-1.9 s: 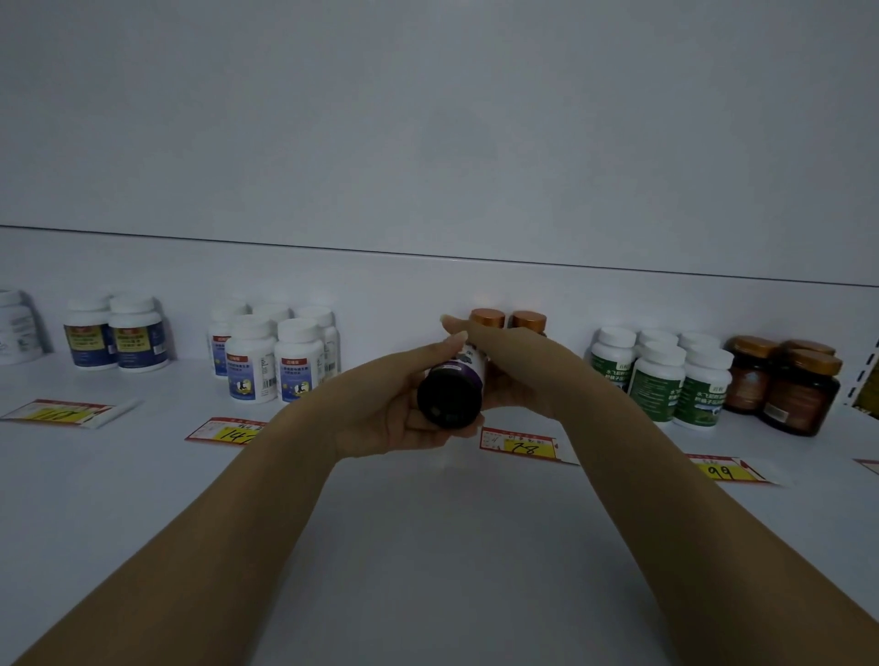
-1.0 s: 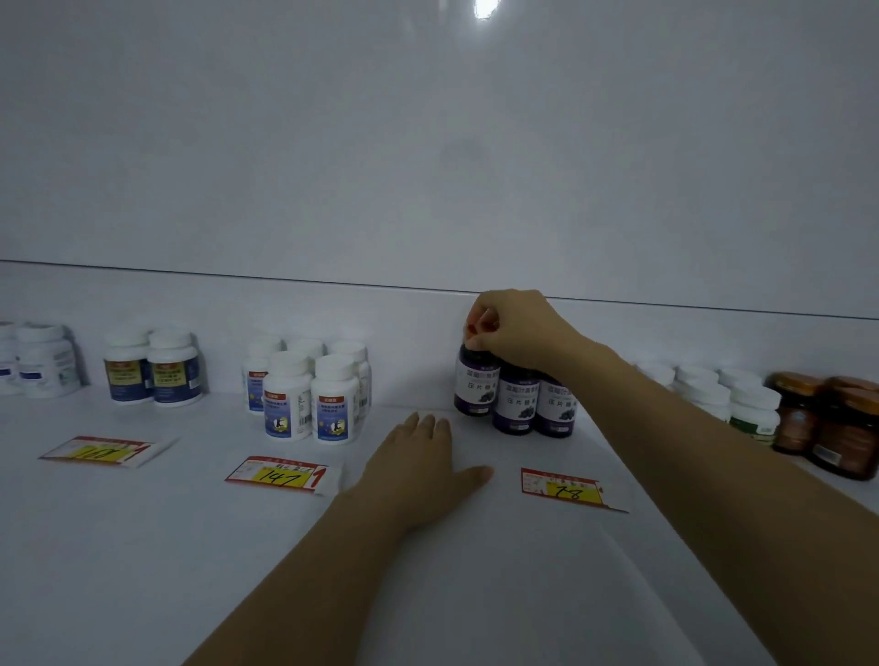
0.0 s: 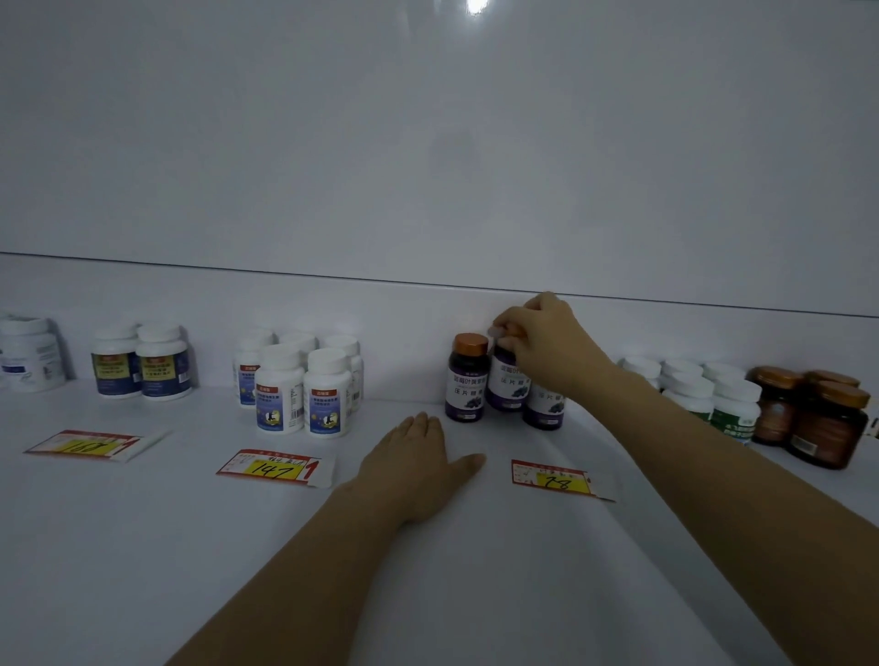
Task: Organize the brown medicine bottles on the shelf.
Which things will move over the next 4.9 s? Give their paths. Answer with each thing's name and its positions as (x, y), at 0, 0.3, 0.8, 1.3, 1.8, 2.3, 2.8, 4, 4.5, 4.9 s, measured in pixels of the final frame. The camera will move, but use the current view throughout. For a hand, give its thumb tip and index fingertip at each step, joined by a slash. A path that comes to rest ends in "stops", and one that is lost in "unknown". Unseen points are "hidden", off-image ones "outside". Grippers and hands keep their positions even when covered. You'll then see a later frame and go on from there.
dark purple bottle with orange cap: (508, 371) (514, 381) (524, 402) (536, 391) (543, 387) (541, 390) (541, 392) (533, 409) (522, 383) (511, 409)
left hand: (484, 448)/(436, 404) (511, 439)/(489, 391) (518, 457)/(515, 414) (547, 457)/(539, 415) (551, 449)/(542, 411) (543, 449)/(533, 399) (536, 445)/(529, 399) (517, 384)/(519, 420) (516, 410)/(507, 410) (511, 456)/(504, 419)
right hand: (507, 332)/(498, 320) (488, 318)/(500, 307) (524, 335)/(511, 342) (527, 325)/(499, 322) (538, 323)/(513, 306) (534, 328)/(511, 312) (528, 337)/(518, 317) (505, 346)/(496, 374) (515, 333)/(505, 341) (496, 362)/(496, 336)

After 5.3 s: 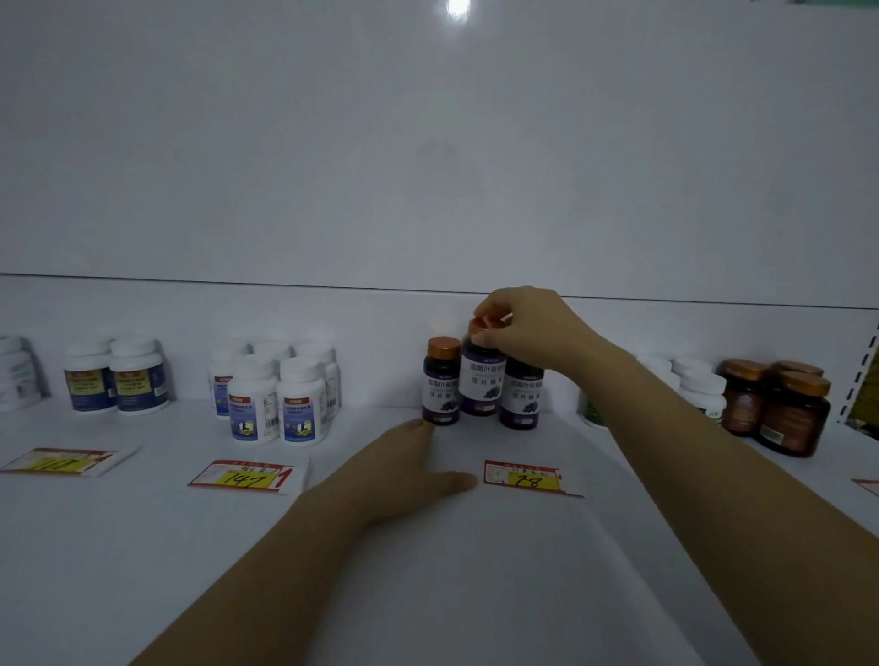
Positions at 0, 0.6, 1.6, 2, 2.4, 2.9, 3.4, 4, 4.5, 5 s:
dark purple bottle with orange cap: (521, 391) (521, 391) (489, 396) (485, 394) (497, 387) (491, 375) (498, 386) (495, 380) (485, 393) (444, 402)
left hand: (481, 475)/(440, 412) (468, 470)/(431, 423) (498, 466)/(497, 418) (499, 465)/(498, 412) (519, 457)/(515, 408) (512, 440)/(499, 392) (518, 453)/(503, 409) (507, 452)/(507, 410) (501, 453)/(499, 409) (426, 410)/(440, 372)
right hand: (472, 332)/(471, 311) (470, 354)/(483, 335) (484, 337)/(487, 334) (504, 333)/(489, 343) (511, 326)/(494, 327) (520, 330)/(500, 317) (517, 339)/(500, 323) (514, 335)/(498, 313) (497, 356)/(478, 335) (423, 423)/(404, 362)

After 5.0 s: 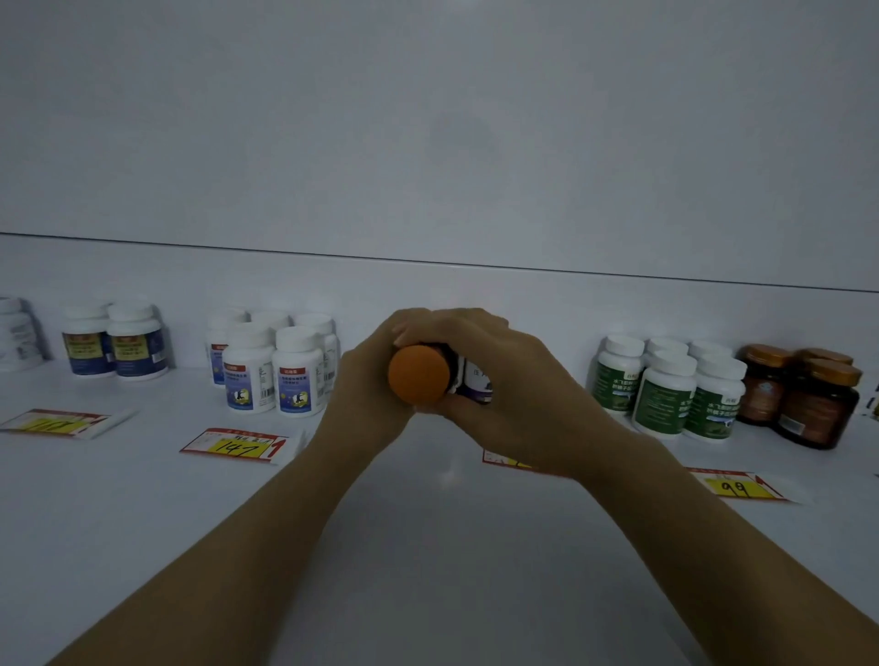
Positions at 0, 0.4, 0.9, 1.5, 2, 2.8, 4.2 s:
dark purple bottle with orange cap: (439, 375) (492, 364) (492, 366) (526, 344) (526, 365) stops
white bottle with green label: (663, 394) (663, 394) (663, 394) (663, 394) (663, 394) (663, 394) (693, 392)
left hand: (424, 384)/(439, 344) (492, 362)/(497, 377) (502, 409)/(499, 387) (469, 421)/(446, 377) (442, 431)/(416, 394) (554, 439)/(526, 376) (735, 456)/(684, 402)
right hand: (417, 396)/(398, 331) (499, 301)/(489, 323) (497, 321)/(488, 318) (527, 293)/(533, 281) (518, 338)/(518, 322) (694, 324)/(669, 312) (696, 335)/(684, 338)

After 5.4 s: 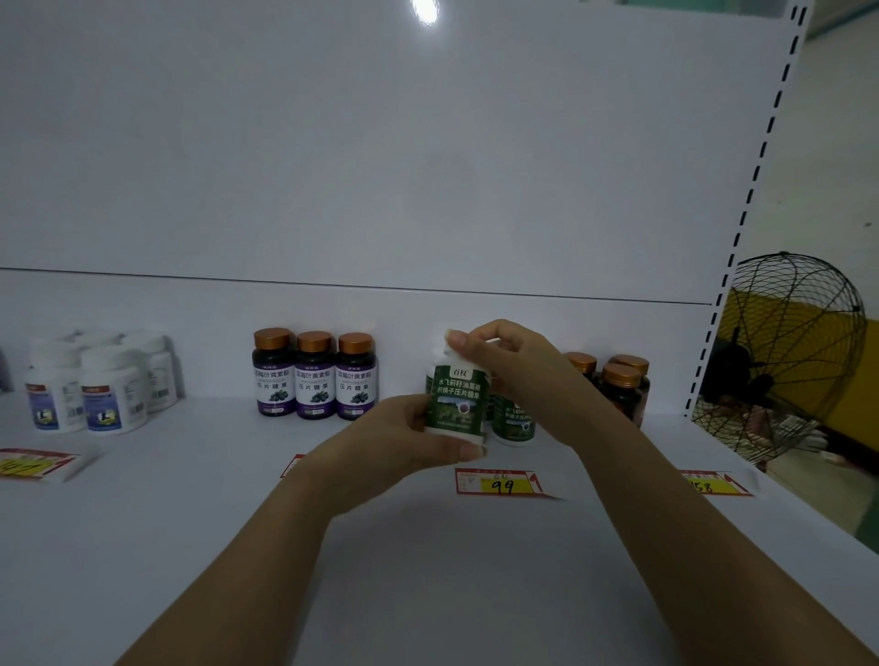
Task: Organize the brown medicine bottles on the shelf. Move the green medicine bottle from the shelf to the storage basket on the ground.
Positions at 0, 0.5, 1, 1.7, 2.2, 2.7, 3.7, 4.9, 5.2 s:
white bottle with green label: (457, 395) (455, 386) (459, 390) (469, 386) (469, 400) (82, 432) hidden outside outside
left hand: (478, 456)/(480, 419) (473, 434)/(484, 408) (464, 435)/(481, 414) (468, 434)/(447, 397) (417, 455)/(381, 437) (91, 506)/(49, 490) unknown
right hand: (446, 334)/(458, 350) (462, 337)/(438, 339) (471, 336)/(453, 342) (463, 357)/(462, 344) (452, 366)/(458, 349) (87, 377)/(126, 349) unknown

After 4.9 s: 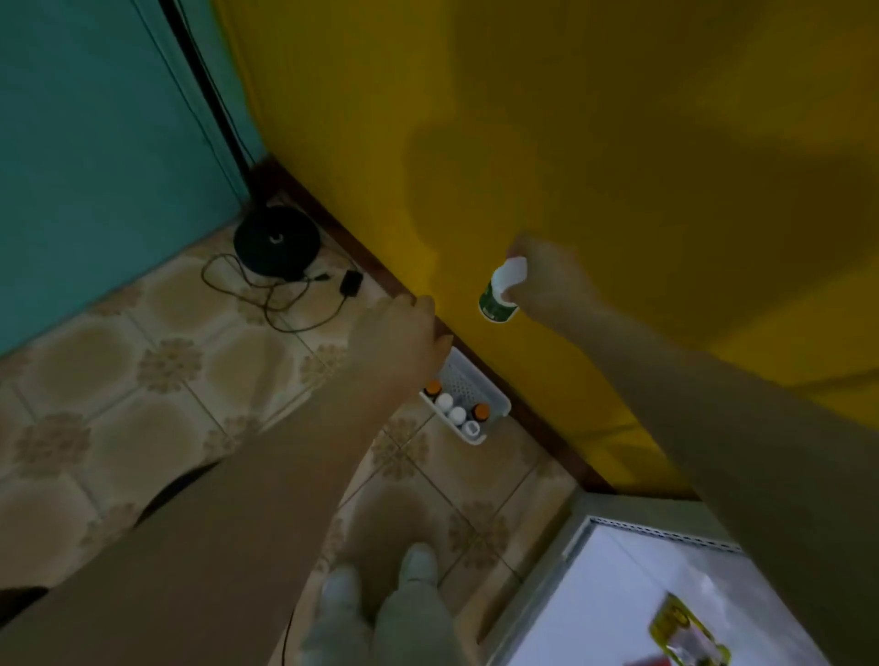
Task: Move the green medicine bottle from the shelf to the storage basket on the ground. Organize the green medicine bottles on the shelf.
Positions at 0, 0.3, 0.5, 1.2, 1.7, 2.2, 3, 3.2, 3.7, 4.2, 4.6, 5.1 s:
white bottle with green label: (501, 291) (469, 349) (467, 376) (463, 395) (466, 396) (466, 396) hidden hidden hidden hidden hidden hidden
left hand: (450, 323)/(424, 312) (432, 357)/(420, 346) (431, 389)/(421, 375) (435, 405)/(428, 390) (428, 303)/(410, 288) outside unknown
right hand: (517, 286)/(513, 254) (478, 346)/(480, 328) (474, 373)/(477, 360) (462, 396)/(467, 383) (478, 281)/(477, 258) outside unknown

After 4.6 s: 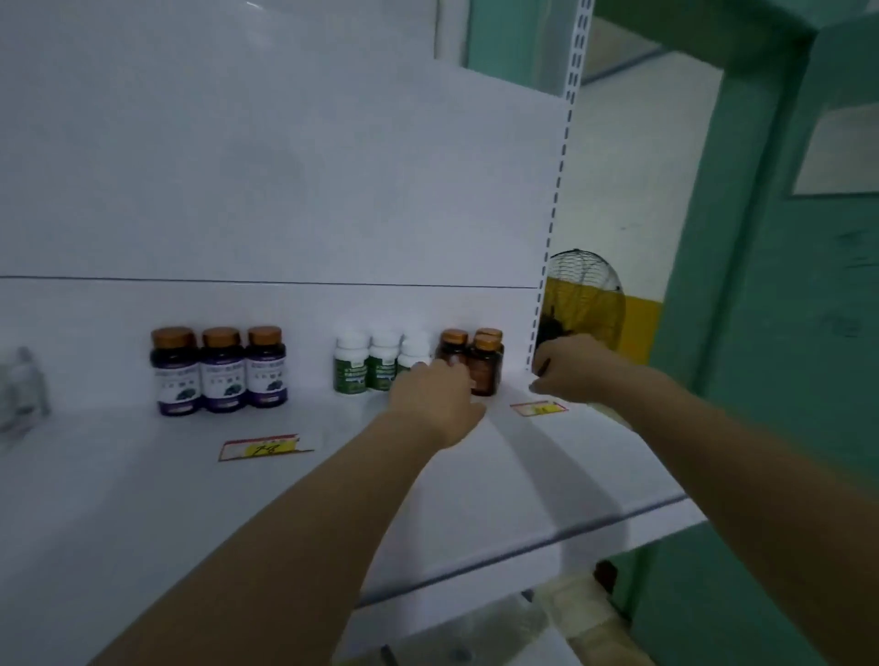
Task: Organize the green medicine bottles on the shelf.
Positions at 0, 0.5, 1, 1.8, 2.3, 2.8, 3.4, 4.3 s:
white bottle with green label: (413, 358) (413, 358) (409, 374) (410, 344) (418, 343) (425, 345) (413, 344) (411, 348)
left hand: (484, 397)/(455, 377) (401, 410)/(356, 402) (428, 419)/(373, 391) (434, 383)/(425, 358) (437, 378)/(422, 354) (443, 378)/(433, 355) (433, 379)/(417, 353) (432, 382)/(410, 353)
right hand: (528, 378)/(534, 365) (412, 350)/(415, 333) (402, 351)/(405, 335) (412, 299)/(404, 310) (415, 304)/(418, 306) (419, 303)/(421, 309) (419, 307)/(407, 302) (413, 310)/(403, 305)

